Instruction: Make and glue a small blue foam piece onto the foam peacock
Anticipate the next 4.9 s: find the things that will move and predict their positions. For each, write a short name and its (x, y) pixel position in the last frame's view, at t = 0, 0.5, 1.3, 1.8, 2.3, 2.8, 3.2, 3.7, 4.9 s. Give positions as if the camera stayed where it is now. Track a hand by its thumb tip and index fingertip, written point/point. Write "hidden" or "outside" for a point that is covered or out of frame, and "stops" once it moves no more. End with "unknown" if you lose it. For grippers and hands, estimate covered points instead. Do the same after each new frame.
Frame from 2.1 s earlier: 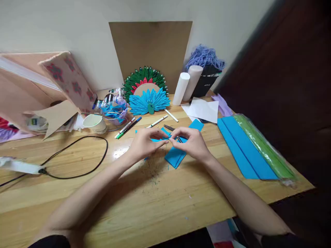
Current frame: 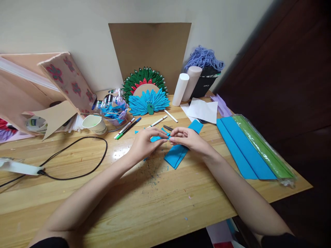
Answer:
small blue foam piece: (168, 136) (165, 137) (167, 140) (166, 138) (164, 139) (166, 139) (165, 144) (164, 145) (163, 140)
left hand: (167, 140)/(170, 139) (169, 140)/(167, 136) (166, 139)/(167, 144) (167, 138)/(166, 144) (164, 137)/(166, 143) (167, 139)/(168, 145) (165, 142)/(165, 149) (164, 143)/(163, 150) (161, 136)/(159, 144)
right hand: (169, 139)/(170, 137) (172, 136)/(170, 136) (170, 142)/(166, 141) (170, 145)/(165, 145) (171, 144)/(166, 141) (167, 139)/(165, 142) (166, 145)/(163, 149) (164, 149)/(162, 151) (168, 141)/(166, 142)

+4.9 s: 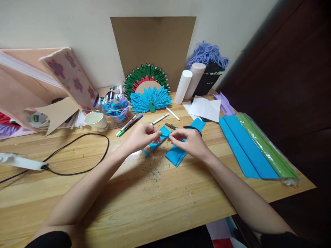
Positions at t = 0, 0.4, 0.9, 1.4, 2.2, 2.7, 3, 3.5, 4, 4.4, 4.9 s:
left hand: (164, 133)/(162, 142) (166, 134)/(166, 140) (167, 136)/(167, 143) (168, 132)/(168, 144) (168, 140)/(168, 142) (168, 139)/(168, 141) (168, 136)/(167, 139) stops
right hand: (170, 139)/(168, 140) (169, 136)/(167, 136) (167, 138)/(168, 140) (172, 139)/(168, 137) (170, 140)/(169, 140) (171, 141)/(169, 140) (169, 141)/(170, 137) (171, 140)/(171, 137) (174, 138)/(171, 137) (173, 137)/(173, 134) (172, 137)/(171, 137)

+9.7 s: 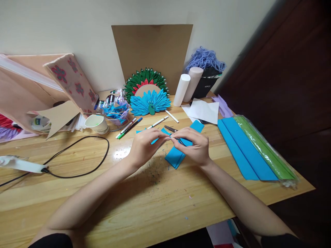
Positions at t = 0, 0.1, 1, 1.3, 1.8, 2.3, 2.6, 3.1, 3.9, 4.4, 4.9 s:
small blue foam piece: (170, 136) (171, 137) (165, 134) (164, 133) (167, 138) (167, 139) (167, 142) (167, 139) (168, 139) (168, 137) (170, 136)
left hand: (169, 140)/(170, 139) (169, 139)/(170, 139) (164, 132)/(161, 137) (167, 137)/(167, 135) (168, 141)/(167, 141) (168, 144)/(167, 146) (168, 142)/(167, 144) (164, 140)/(164, 142) (168, 143)/(167, 144) (168, 141)/(167, 143) (171, 144)/(167, 143)
right hand: (173, 140)/(172, 139) (174, 139)/(172, 139) (173, 133)/(171, 127) (172, 134)/(170, 133) (169, 139)/(169, 139) (168, 140)/(168, 140) (169, 140)/(168, 139) (169, 138)/(171, 140) (169, 137)/(173, 140) stops

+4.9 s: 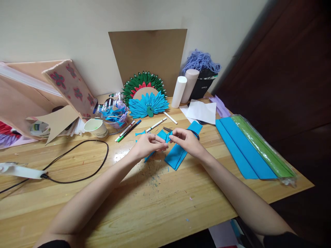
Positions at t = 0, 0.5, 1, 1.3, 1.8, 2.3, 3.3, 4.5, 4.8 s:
small blue foam piece: (168, 138) (168, 138) (168, 137) (168, 136) (167, 133) (167, 135) (155, 142) (2, 218) outside
white hot glue gun: (19, 170) (19, 170) (19, 170) (19, 170) (19, 170) (19, 170) (19, 170) (19, 170) (12, 181)
left hand: (170, 145)/(166, 145) (169, 141)/(167, 144) (169, 144)/(168, 144) (169, 144)/(166, 143) (157, 142)/(162, 138) (158, 144)/(163, 144) (159, 143)/(158, 144) outside/(7, 217) outside
right hand: (168, 136)/(173, 140) (168, 138)/(173, 141) (169, 137)/(173, 141) (169, 137)/(172, 140) (171, 136)/(172, 133) (172, 133)/(173, 137) (162, 143)/(162, 140) (26, 191)/(33, 177) (7, 190)/(19, 188)

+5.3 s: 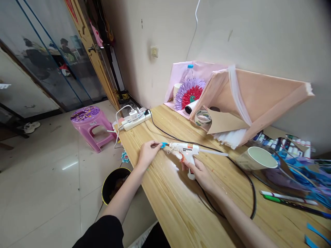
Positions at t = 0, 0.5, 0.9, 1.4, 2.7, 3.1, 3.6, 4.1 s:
small blue foam piece: (163, 145) (164, 146) (165, 147) (164, 146) (165, 145) (189, 151) (263, 191) (256, 194)
white hot glue gun: (185, 152) (186, 152) (186, 152) (187, 152) (193, 136) (186, 135) stops
left hand: (163, 144)/(162, 145) (163, 145)/(163, 146) (164, 146)/(164, 146) (164, 145)/(164, 146) (165, 144)/(164, 145) (190, 150)/(186, 149) (266, 190)/(257, 188) (258, 193)/(251, 191)
right hand: (185, 159)/(184, 168) (184, 160)/(184, 169) (184, 160)/(187, 169) (185, 159)/(187, 169) (189, 143)/(188, 146) (193, 146)/(193, 141) (278, 202)/(273, 195) (269, 201)/(263, 196)

